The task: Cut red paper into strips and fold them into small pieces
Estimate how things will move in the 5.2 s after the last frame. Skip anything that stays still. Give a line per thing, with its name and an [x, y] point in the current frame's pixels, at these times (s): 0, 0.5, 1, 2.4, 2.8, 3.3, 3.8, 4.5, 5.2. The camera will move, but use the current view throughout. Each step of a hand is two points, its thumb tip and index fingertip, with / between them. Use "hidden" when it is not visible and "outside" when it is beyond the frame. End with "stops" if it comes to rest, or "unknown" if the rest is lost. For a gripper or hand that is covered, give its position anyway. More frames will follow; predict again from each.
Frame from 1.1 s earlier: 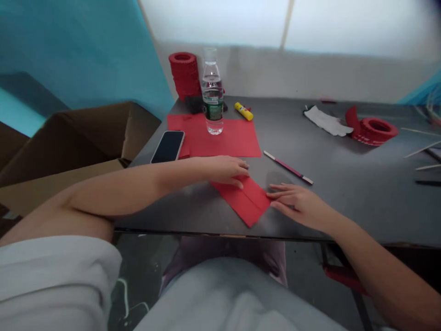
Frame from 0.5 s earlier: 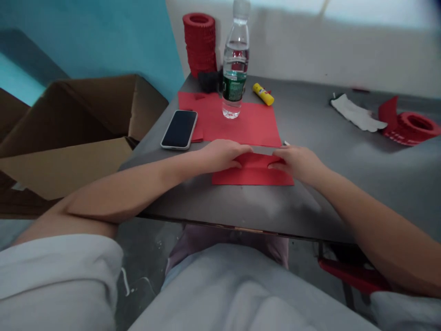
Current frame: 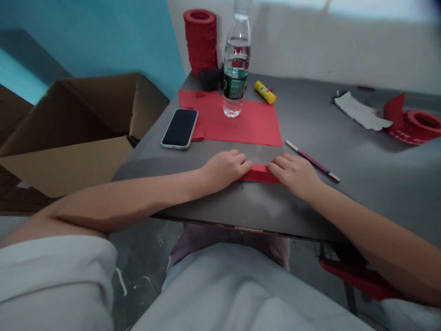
left hand: [243, 169]/[244, 169] [243, 166]/[255, 161] [247, 194]/[255, 174] unknown
right hand: [272, 169]/[271, 170] [271, 169]/[268, 165] [265, 170]/[266, 161] [259, 163]/[268, 168] [258, 164]/[268, 167] [272, 164]/[281, 166] [273, 164]/[279, 165] [279, 174]/[269, 167] [282, 193]/[270, 175]

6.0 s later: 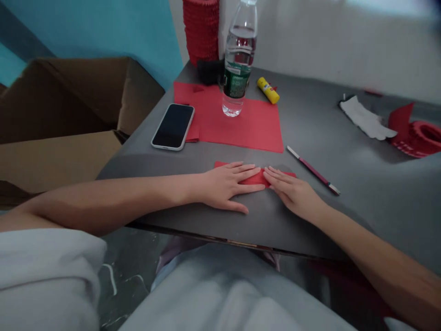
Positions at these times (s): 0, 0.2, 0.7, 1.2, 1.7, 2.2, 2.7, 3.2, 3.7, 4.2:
left hand: [248, 214]/[266, 187] [247, 214]/[265, 186] [249, 208]/[266, 187] [242, 205]/[260, 187] [210, 196]/[227, 181] [236, 204]/[248, 186] [252, 210]/[265, 187] [254, 210]/[264, 185] [252, 214]/[261, 188] [252, 212]/[267, 187]
right hand: [277, 189]/[261, 174] [273, 185]/[259, 172] [269, 186]/[259, 173] [270, 186]/[259, 174] [269, 187]/[259, 173] [269, 187]/[258, 174] [268, 187]/[260, 171] [268, 184]/[263, 170] [282, 187]/[275, 172] [296, 188]/[289, 174]

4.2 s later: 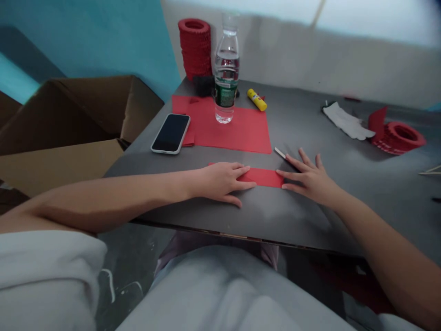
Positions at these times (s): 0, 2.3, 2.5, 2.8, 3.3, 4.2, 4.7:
folded red paper strip: [247, 176] [237, 175] [239, 173] [249, 160] [232, 126] [240, 120] [246, 133]
right hand: [284, 185]/[277, 173] [257, 189]/[255, 176] [255, 185]/[257, 180] [273, 162]/[268, 162] [269, 105]/[264, 111] [284, 104]/[288, 110] [271, 120]/[268, 124]

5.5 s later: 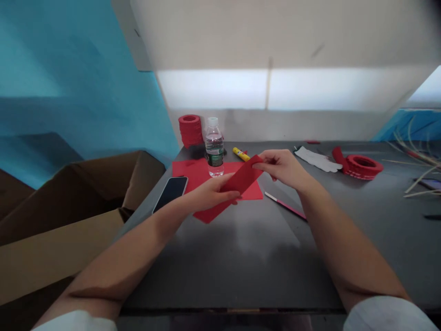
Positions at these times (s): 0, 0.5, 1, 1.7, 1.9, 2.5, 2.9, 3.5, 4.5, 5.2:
folded red paper strip: [230, 189] [230, 181] [233, 185] [231, 185] [232, 186] [242, 169] [239, 160] [248, 171] [234, 192] [228, 188]
left hand: [241, 194]/[244, 179] [235, 186]/[239, 184] [240, 192]/[239, 180] [242, 187]/[246, 189] [243, 188]/[246, 191] [243, 189]/[241, 197] [240, 184]/[237, 194] [243, 194]/[241, 203] [245, 195]/[249, 198] [224, 165]/[245, 182]
right hand: [255, 165]/[255, 167] [258, 152]/[253, 157] [253, 162]/[249, 160] [238, 171]/[241, 176] [235, 178]/[234, 181] [247, 165]/[250, 171] [237, 182]/[237, 186] [265, 148]/[268, 156] [252, 160]/[252, 163] [244, 164]/[246, 160]

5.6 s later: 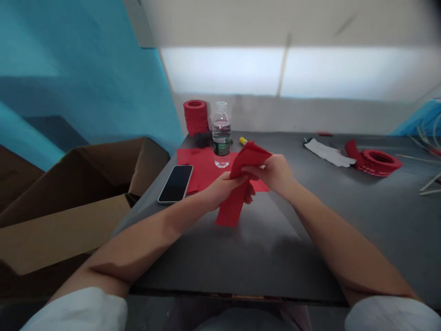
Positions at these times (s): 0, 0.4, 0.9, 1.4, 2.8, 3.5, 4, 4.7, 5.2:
folded red paper strip: [238, 182] [239, 177] [242, 172] [245, 155] [242, 165] [245, 164] [244, 163] [242, 163] [258, 158]
left hand: [252, 174]/[254, 181] [253, 179]/[256, 180] [254, 184]/[257, 183] [249, 180]/[251, 184] [245, 172]/[247, 179] [242, 174]/[242, 182] [243, 174]/[242, 180] [246, 177]/[242, 182] [253, 184]/[246, 192]
right hand: [243, 168]/[244, 170] [247, 161]/[249, 164] [245, 162]/[245, 166] [245, 170]/[243, 171] [253, 160]/[253, 160] [265, 146]/[266, 147] [255, 158]/[255, 159] [279, 142]/[275, 143] [257, 157]/[267, 167]

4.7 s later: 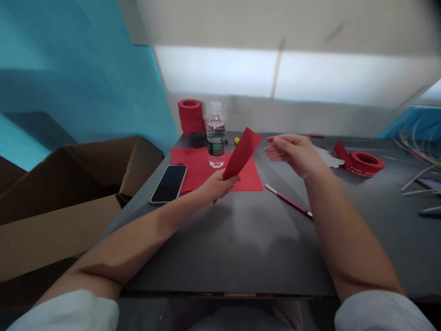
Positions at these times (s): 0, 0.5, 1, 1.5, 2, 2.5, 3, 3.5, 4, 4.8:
folded red paper strip: [237, 163] [252, 158] [248, 156] [252, 170] [263, 173] [260, 176] [257, 172] [262, 178] [258, 179] [249, 178]
left hand: [240, 177]/[237, 182] [247, 183]/[241, 191] [249, 186]/[234, 191] [252, 182]/[253, 198] [252, 188]/[247, 204] [260, 203]/[255, 204] [259, 202]/[250, 201] [258, 204]/[255, 210] [258, 201]/[250, 206] [255, 197]/[254, 195]
right hand: [272, 143]/[269, 144] [251, 157]/[261, 167] [278, 137]/[269, 128] [248, 148]/[240, 152] [293, 121]/[275, 142] [285, 126]/[268, 144] [256, 144]/[255, 156] [286, 122]/[276, 140] [277, 132]/[266, 144] [262, 149]/[261, 147]

